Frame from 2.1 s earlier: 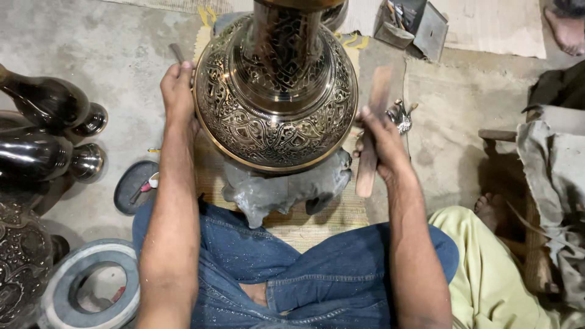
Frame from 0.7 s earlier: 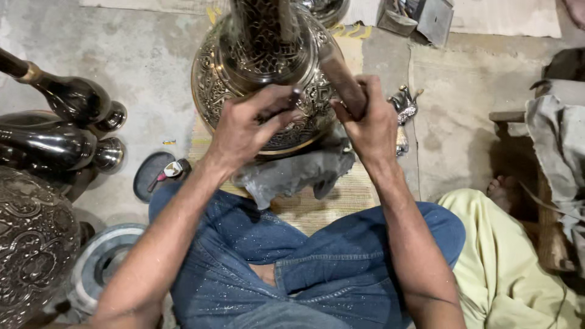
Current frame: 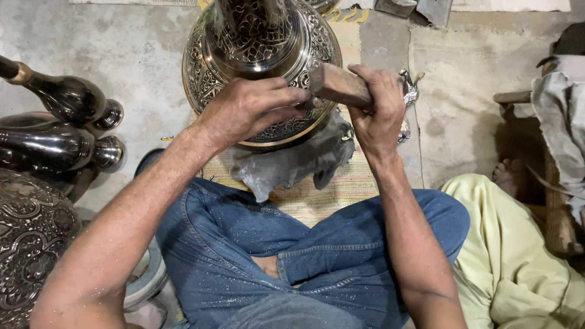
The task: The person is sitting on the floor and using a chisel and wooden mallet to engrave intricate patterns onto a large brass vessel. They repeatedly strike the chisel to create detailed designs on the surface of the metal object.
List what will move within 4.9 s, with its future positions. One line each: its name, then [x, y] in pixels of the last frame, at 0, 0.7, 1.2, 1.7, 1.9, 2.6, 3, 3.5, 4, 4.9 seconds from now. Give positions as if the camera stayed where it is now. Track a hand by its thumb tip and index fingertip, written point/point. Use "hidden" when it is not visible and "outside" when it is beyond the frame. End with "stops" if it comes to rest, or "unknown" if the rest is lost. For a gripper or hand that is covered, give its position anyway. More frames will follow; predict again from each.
flat wooden mallet stick: [352, 90] [372, 98] [369, 102] [368, 102] [398, 85] [406, 85] [400, 89] [374, 96] [368, 101] [385, 88]
right hand: [346, 96]/[356, 72] [362, 86]/[375, 83] [368, 83]/[371, 86] [365, 89]/[368, 85] [370, 91]/[381, 84] [373, 80]/[382, 80] [374, 87]/[382, 87] [372, 90]/[382, 83] [372, 93]/[371, 88] [373, 98]/[399, 70]

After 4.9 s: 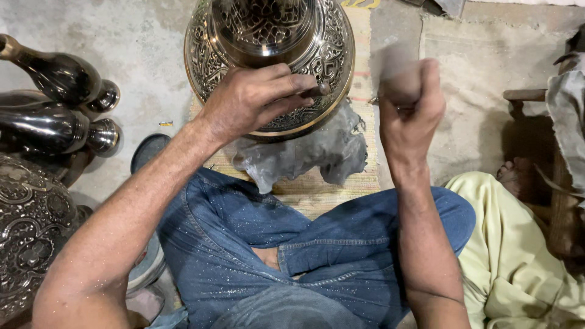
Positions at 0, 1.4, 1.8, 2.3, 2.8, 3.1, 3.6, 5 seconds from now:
small metal chisel: [315, 90] [312, 90] [298, 87] [299, 87] [300, 83] [295, 83] [273, 96] [259, 114]
flat wooden mallet stick: [402, 78] [389, 81] [393, 84] [379, 79] [377, 66] [370, 68] [388, 74] [398, 57]
left hand: [303, 106]/[313, 83] [304, 105]/[310, 83] [304, 102]/[304, 83] [302, 99]/[301, 81] [297, 100]/[297, 80] [295, 96]/[296, 70] [292, 96]/[290, 76] [280, 99]/[270, 86]
right hand: [389, 88]/[419, 59] [390, 87]/[400, 74] [395, 84]/[402, 68] [391, 77]/[392, 65] [375, 68]/[394, 55] [386, 77]/[392, 55] [387, 64]/[385, 55] [378, 57]/[374, 43]

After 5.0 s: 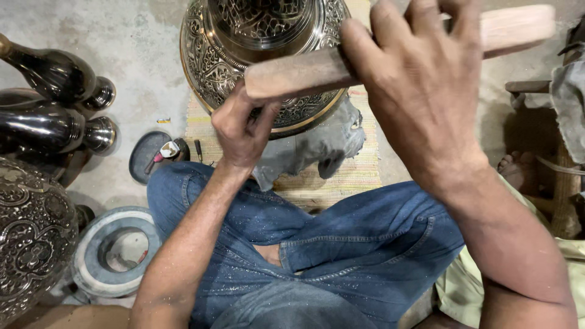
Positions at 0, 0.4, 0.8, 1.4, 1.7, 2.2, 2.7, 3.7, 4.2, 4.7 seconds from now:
small metal chisel: [256, 111] [256, 114] [256, 114] [255, 119] [254, 121] [254, 125] [252, 127] [252, 133] [253, 126] [253, 131]
flat wooden mallet stick: [398, 53] [386, 54] [350, 60] [353, 73] [342, 75] [337, 71] [375, 66] [374, 62] [380, 57] [364, 64]
left hand: [278, 96]/[267, 83] [276, 97]/[266, 87] [276, 98]/[265, 84] [275, 107]/[263, 96] [278, 107]/[264, 100] [275, 107]/[265, 101] [275, 108]/[258, 96] [276, 109]/[262, 101] stops
right hand: [377, 52]/[372, 39] [365, 54]/[370, 45] [361, 52]/[366, 47] [354, 62]/[356, 45] [355, 68]/[358, 48] [361, 62]/[366, 61] [355, 63]/[367, 66] [343, 58]/[349, 53] [357, 61]/[363, 60] [350, 59]/[354, 52]

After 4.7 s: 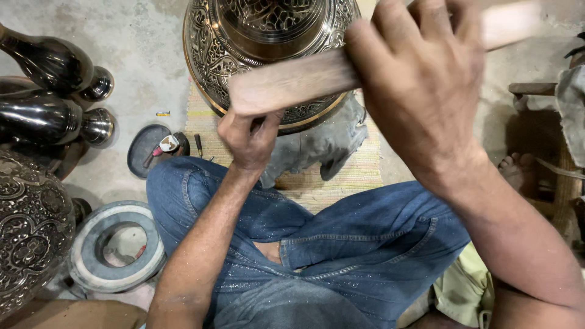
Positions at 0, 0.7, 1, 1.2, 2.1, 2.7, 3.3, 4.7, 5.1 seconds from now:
large engraved brass vase: [271, 44] [271, 44] [271, 44] [271, 44] [271, 44] [271, 44] [271, 44] [279, 27] [276, 27]
small metal chisel: [258, 122] [259, 118] [259, 116] [260, 118] [263, 102] [269, 116] [263, 122] [193, 100] [168, 66]
flat wooden mallet stick: [384, 58] [360, 67] [370, 59] [349, 68] [352, 53] [387, 84] [372, 87] [391, 16] [394, 69]
left hand: [282, 101]/[269, 92] [278, 106]/[266, 95] [280, 101]/[268, 93] [283, 104]/[270, 93] [280, 101]/[264, 86] [286, 110]/[274, 96] [275, 105]/[270, 89] [204, 103]/[208, 102] [181, 72]/[186, 74]
right hand: [369, 51]/[374, 44] [369, 61]/[372, 55] [365, 54]/[372, 53] [350, 55]/[353, 47] [343, 74]/[361, 37] [369, 47]/[373, 29] [375, 62]/[379, 35] [369, 7]/outside [373, 55]/[382, 56]

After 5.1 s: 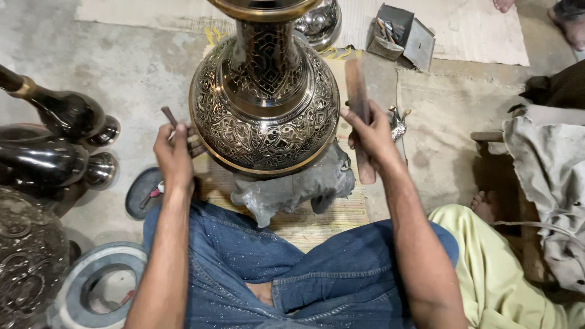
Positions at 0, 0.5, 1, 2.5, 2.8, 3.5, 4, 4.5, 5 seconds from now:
large engraved brass vase: [265, 90] [265, 92] [273, 85] [150, 120] stops
small metal chisel: [171, 119] [174, 100] [187, 75] [252, 147] [248, 146] [250, 147] [252, 152] stops
flat wooden mallet stick: [360, 121] [354, 132] [358, 141] [297, 93] [278, 78] [269, 90] [291, 70] [277, 75] [282, 77]
left hand: [182, 123]/[186, 125] [181, 104]/[182, 107] [192, 85]/[192, 86] [259, 132]/[251, 125] [258, 135]/[251, 129] [259, 135]/[253, 129] [258, 136]/[245, 130] [264, 135]/[251, 132] [261, 136]/[253, 133]
right hand: [343, 110]/[350, 111] [335, 127]/[336, 128] [340, 134]/[340, 136] [289, 98]/[275, 74] [266, 95]/[244, 73] [261, 99]/[239, 73] [277, 99]/[254, 77] [262, 98]/[232, 76] [261, 105]/[232, 79]

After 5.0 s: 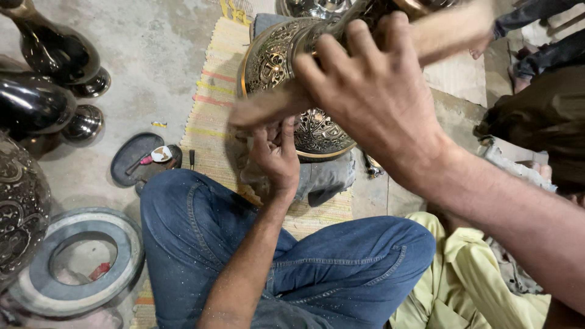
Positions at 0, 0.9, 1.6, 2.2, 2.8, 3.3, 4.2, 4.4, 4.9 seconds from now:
large engraved brass vase: [308, 69] [308, 69] [308, 69] [308, 69] [308, 69] [334, 72] [323, 76] stops
small metal chisel: [274, 135] [272, 139] [273, 135] [274, 133] [202, 75] [218, 61] [335, 106] [342, 110] [344, 121]
flat wooden mallet stick: [364, 68] [357, 73] [348, 80] [343, 87] [414, 131] [381, 128] [371, 108] [369, 110] [362, 115]
left hand: [288, 119]/[279, 114] [284, 122]/[277, 114] [285, 122]/[275, 116] [288, 125]/[275, 117] [207, 68]/[205, 57] [227, 71]/[214, 64] [333, 120]/[341, 102] [330, 129]/[343, 112] [330, 132]/[348, 116]
right hand: [325, 88]/[316, 53] [327, 93]/[318, 63] [336, 87]/[315, 53] [337, 89]/[319, 54] [390, 125]/[402, 124] [373, 118]/[369, 117] [366, 119]/[379, 102] [357, 116]/[376, 95] [358, 113]/[369, 99]

